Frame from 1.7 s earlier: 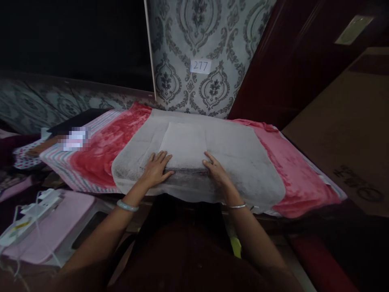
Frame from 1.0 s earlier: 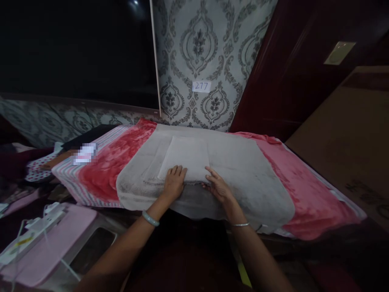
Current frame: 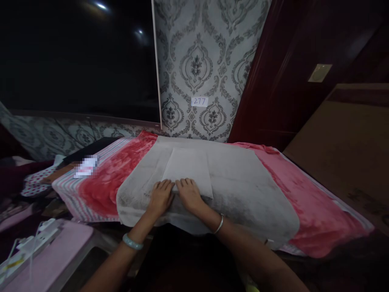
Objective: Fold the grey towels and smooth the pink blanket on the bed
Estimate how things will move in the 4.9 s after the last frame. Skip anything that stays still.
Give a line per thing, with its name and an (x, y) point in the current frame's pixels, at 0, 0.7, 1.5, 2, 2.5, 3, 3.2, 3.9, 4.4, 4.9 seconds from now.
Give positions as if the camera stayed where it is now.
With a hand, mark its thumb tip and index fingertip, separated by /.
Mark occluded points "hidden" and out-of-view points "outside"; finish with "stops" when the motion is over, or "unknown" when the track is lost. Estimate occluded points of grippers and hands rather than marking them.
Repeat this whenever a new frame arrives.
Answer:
folded grey towel: (187, 173) (180, 183) (224, 165) (204, 183) (203, 182) stops
left hand: (171, 193)/(176, 185) (157, 190)/(154, 175) (169, 165)/(169, 162) (178, 160)/(174, 165) (178, 159)/(173, 155) (179, 167)/(175, 162) (179, 168)/(175, 161) (188, 162)/(184, 154) (200, 168)/(196, 161) (199, 167)/(195, 160)
right hand: (180, 189)/(176, 184) (209, 177)/(197, 173) (261, 155)/(264, 157) (227, 168)/(226, 174) (230, 167)/(230, 166) (232, 175)/(231, 179) (233, 178)/(233, 180) (223, 166)/(225, 160) (211, 166)/(212, 160) (204, 167)/(203, 160)

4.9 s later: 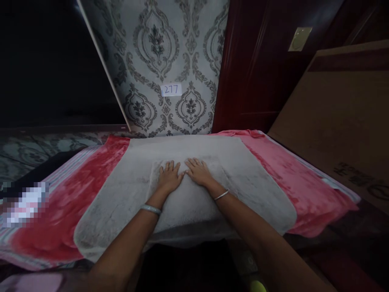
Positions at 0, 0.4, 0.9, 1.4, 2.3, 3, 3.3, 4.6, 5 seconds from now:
left hand: (181, 172)/(177, 163) (162, 166)/(159, 160) (172, 173)/(167, 167) (180, 200)/(174, 184) (155, 193)/(151, 183) (156, 186)/(154, 189) (155, 181)/(152, 182) (181, 191)/(183, 178) (182, 186)/(181, 174)
right hand: (188, 170)/(186, 162) (204, 164)/(205, 157) (200, 171)/(201, 164) (203, 191)/(203, 180) (226, 186)/(227, 176) (218, 172)/(216, 175) unknown

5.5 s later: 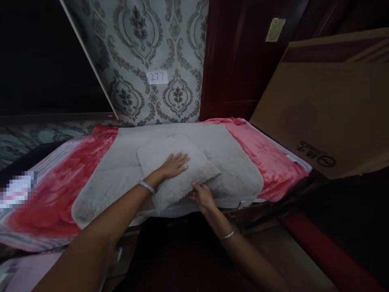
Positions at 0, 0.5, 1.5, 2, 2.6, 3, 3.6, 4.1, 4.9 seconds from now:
folded grey towel: (176, 169) (176, 165) (178, 168) (178, 167) (177, 169) (175, 170) (175, 168) (174, 165) (170, 175)
left hand: (187, 167)/(189, 159) (203, 166)/(206, 161) (185, 140)/(183, 136) (184, 177)/(186, 167) (159, 167)/(161, 158) (153, 158)/(150, 151) (156, 183)/(153, 173) (155, 177)/(156, 173) (146, 183)/(145, 179)
right hand: (189, 181)/(193, 182) (202, 172)/(203, 175) (200, 175)/(201, 180) (197, 181)/(195, 185) (173, 192)/(176, 190) (173, 191)/(176, 190) (176, 186)/(176, 187) (174, 180)/(174, 180) (206, 165)/(205, 163)

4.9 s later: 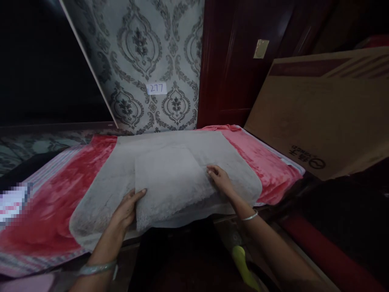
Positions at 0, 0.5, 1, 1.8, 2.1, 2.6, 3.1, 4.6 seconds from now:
folded grey towel: (172, 182) (170, 179) (163, 180) stops
left hand: (149, 191)/(147, 186) (148, 176)/(146, 172) (137, 170)/(131, 161) (174, 196)/(175, 182) (174, 197)/(175, 182) (159, 202)/(159, 187) (160, 204)/(159, 188) (131, 217)/(129, 215)
right hand: (206, 171)/(206, 168) (191, 165)/(189, 163) (187, 169)/(188, 161) (170, 156)/(170, 151) (171, 153)/(172, 149) (153, 170)/(149, 163) (155, 158)/(155, 152) (133, 208)/(126, 200)

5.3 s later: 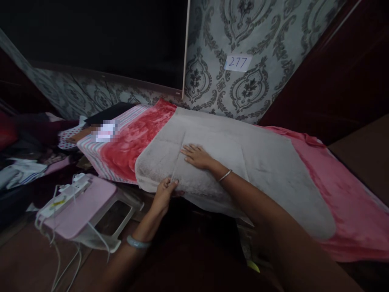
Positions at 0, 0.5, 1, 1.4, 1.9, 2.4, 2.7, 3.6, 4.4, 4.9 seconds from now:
left hand: (180, 180)/(178, 181) (182, 182)/(181, 179) (171, 171)/(170, 174) (213, 168)/(212, 158) (212, 168)/(211, 157) (212, 168)/(211, 158) (212, 167)/(216, 159) (218, 140)/(215, 132) (231, 142)/(232, 137) (217, 162)/(222, 154)
right hand: (184, 159)/(179, 151) (180, 184)/(175, 170) (226, 166)/(224, 156) (221, 178)/(220, 165) (249, 175)/(246, 167) (237, 174)/(237, 164) (215, 179)/(210, 168) (214, 179)/(209, 167) (221, 188)/(217, 173) (215, 184)/(210, 171)

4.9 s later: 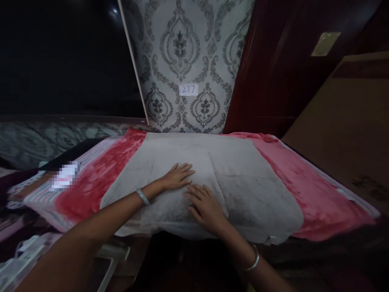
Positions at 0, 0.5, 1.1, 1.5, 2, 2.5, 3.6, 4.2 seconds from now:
left hand: (190, 181)/(194, 171) (173, 165)/(172, 157) (155, 205)/(154, 190) (156, 207)/(150, 190) (152, 205)/(153, 193) (153, 213)/(151, 191) (150, 207)/(149, 196) (140, 208)/(144, 193)
right hand: (189, 206)/(182, 194) (177, 214)/(169, 199) (177, 212)/(170, 198) (178, 212)/(171, 198) (188, 216)/(174, 199) (189, 205)/(178, 194) (187, 206)/(182, 194) (214, 184)/(208, 175)

